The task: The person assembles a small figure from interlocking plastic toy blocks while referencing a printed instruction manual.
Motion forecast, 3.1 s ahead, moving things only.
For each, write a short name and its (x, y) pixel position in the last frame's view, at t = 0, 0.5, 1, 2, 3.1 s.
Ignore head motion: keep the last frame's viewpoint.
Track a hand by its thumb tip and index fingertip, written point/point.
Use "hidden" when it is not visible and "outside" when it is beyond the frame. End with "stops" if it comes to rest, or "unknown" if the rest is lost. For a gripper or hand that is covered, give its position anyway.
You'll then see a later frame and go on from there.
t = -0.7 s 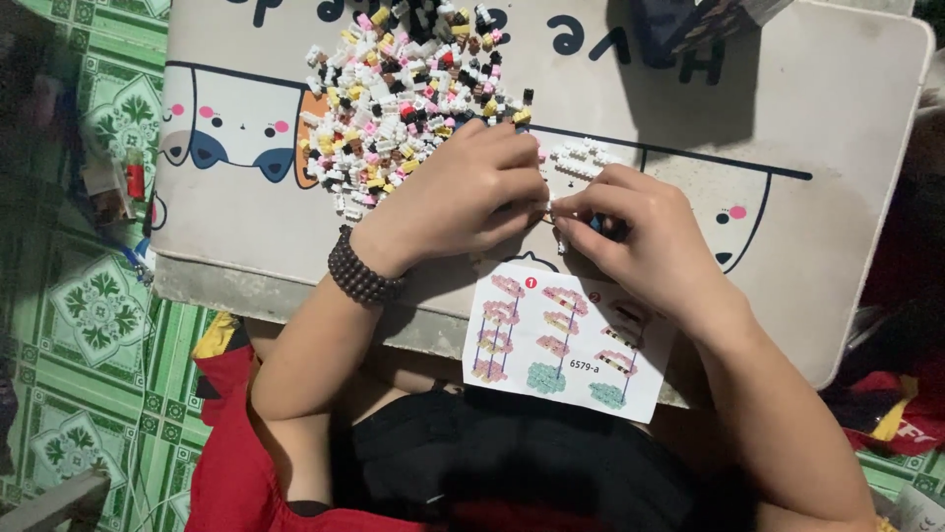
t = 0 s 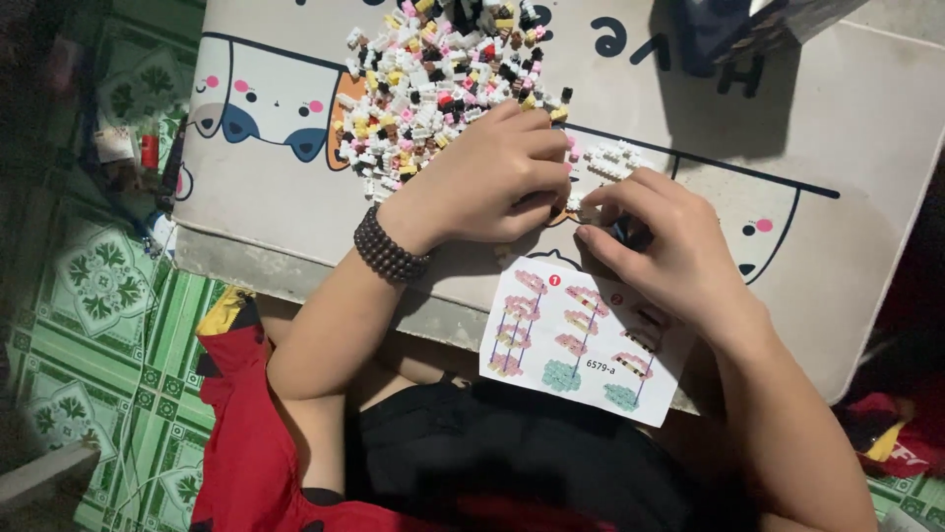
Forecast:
small white block assembly: (574, 204) (574, 204) (583, 194) (585, 198) (597, 219)
left hand: (558, 196)/(553, 201) (539, 182)/(537, 177) (493, 138)/(483, 134) (492, 102)/(484, 97) (568, 207)/(559, 198)
right hand: (585, 231)/(584, 202) (585, 229)/(584, 215) (593, 214)/(596, 193) (599, 212)/(593, 196) (591, 262)/(594, 190)

